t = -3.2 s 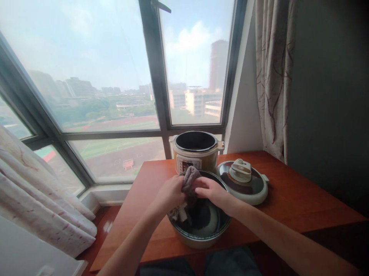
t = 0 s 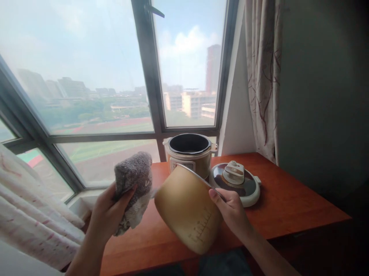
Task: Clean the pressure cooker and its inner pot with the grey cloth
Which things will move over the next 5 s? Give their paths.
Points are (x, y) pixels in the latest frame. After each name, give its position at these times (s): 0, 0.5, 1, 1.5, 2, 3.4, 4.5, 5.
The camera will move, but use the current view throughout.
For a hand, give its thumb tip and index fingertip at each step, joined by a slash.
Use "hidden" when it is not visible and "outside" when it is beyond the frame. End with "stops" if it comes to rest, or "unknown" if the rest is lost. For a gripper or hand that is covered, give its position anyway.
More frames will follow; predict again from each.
grey patterned cloth: (134, 188) (157, 191) (181, 195) (163, 173) (168, 185) (163, 165) (166, 171) (173, 173)
gold inner pot with black lining: (189, 209) (194, 214) (199, 220) (179, 209) (187, 212) (178, 198) (184, 203) (195, 207)
right hand: (210, 190)/(221, 208) (211, 190)/(209, 206) (201, 189)/(196, 189) (203, 210)/(205, 224) (192, 184)/(189, 195) (201, 195)/(201, 204) (206, 194)/(205, 202) (206, 183)/(205, 192)

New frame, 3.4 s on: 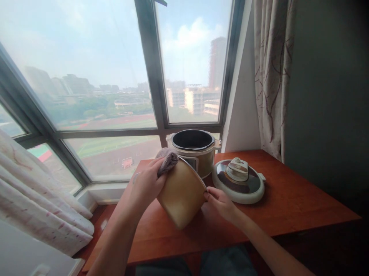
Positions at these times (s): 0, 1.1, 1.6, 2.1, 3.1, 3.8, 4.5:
grey patterned cloth: (165, 161) (169, 167) (176, 169) (172, 173) (187, 185) (193, 204) (201, 182)
gold inner pot with black lining: (181, 193) (187, 199) (198, 203) (197, 199) hidden (183, 198) (177, 205)
left hand: (166, 170)/(173, 160) (167, 184)/(175, 165) (173, 185)/(182, 168) (175, 192)/(185, 168) (205, 215)/(213, 188) (183, 165)/(183, 176) (185, 165)/(186, 174)
right hand: (204, 191)/(204, 200) (209, 190)/(208, 198) (210, 180)/(209, 189) (209, 181)/(208, 188) unknown

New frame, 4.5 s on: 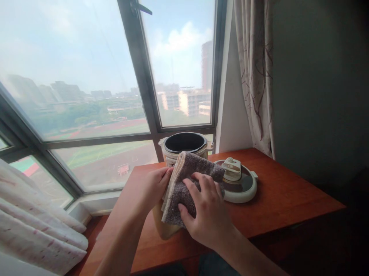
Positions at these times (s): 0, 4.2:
grey patterned cloth: (191, 186) (176, 177)
gold inner pot with black lining: (168, 211) (160, 212)
left hand: (176, 170)/(178, 178) (147, 206)/(151, 208)
right hand: (184, 203)/(185, 180) (149, 196)/(150, 189)

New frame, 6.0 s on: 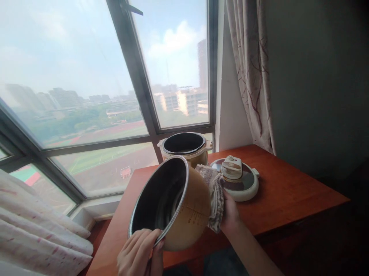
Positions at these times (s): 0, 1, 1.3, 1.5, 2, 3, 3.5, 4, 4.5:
grey patterned cloth: (214, 195) (223, 193) (220, 193) (219, 200) (225, 204) (188, 211) (190, 218) stops
gold inner pot with black lining: hidden (186, 211) (186, 210) (184, 212) (185, 212) (165, 182) (153, 164) (174, 120) (181, 133)
right hand: (216, 183)/(203, 186) (222, 183)/(219, 179) (218, 184)/(216, 178) (220, 199)/(220, 190) (225, 194)/(224, 187) (188, 222)/(184, 209) (197, 137)/(190, 134) (198, 111)/(196, 110) (200, 127)/(199, 130)

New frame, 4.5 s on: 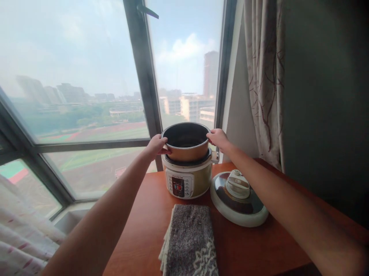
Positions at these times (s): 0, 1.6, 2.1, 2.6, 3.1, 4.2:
gold inner pot with black lining: (186, 141) (187, 153) (187, 153) (187, 153) hidden hidden
round cooker lid with white handle: (239, 197) (239, 197) (242, 197) (247, 156) (186, 146) (183, 151)
left hand: (171, 142)/(170, 140) (170, 151)/(170, 151) (167, 155)/(162, 152) (163, 152)/(162, 153) (154, 151)/(161, 155) (164, 151)/(164, 153)
right hand: (207, 137)/(207, 139) (234, 186)/(234, 177) (241, 184)/(240, 176) (246, 140)/(249, 131) (186, 133)/(188, 125) (179, 139)/(182, 136)

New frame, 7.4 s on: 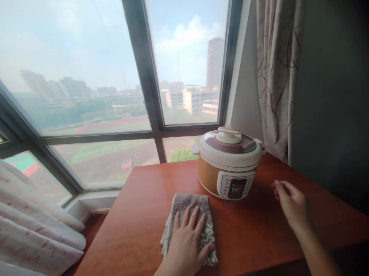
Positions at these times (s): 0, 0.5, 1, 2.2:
grey patterned cloth: (189, 228) (182, 190) stops
left hand: (212, 245)/(207, 213) (198, 195)/(193, 183) (198, 211)/(204, 215) (199, 219)/(204, 223)

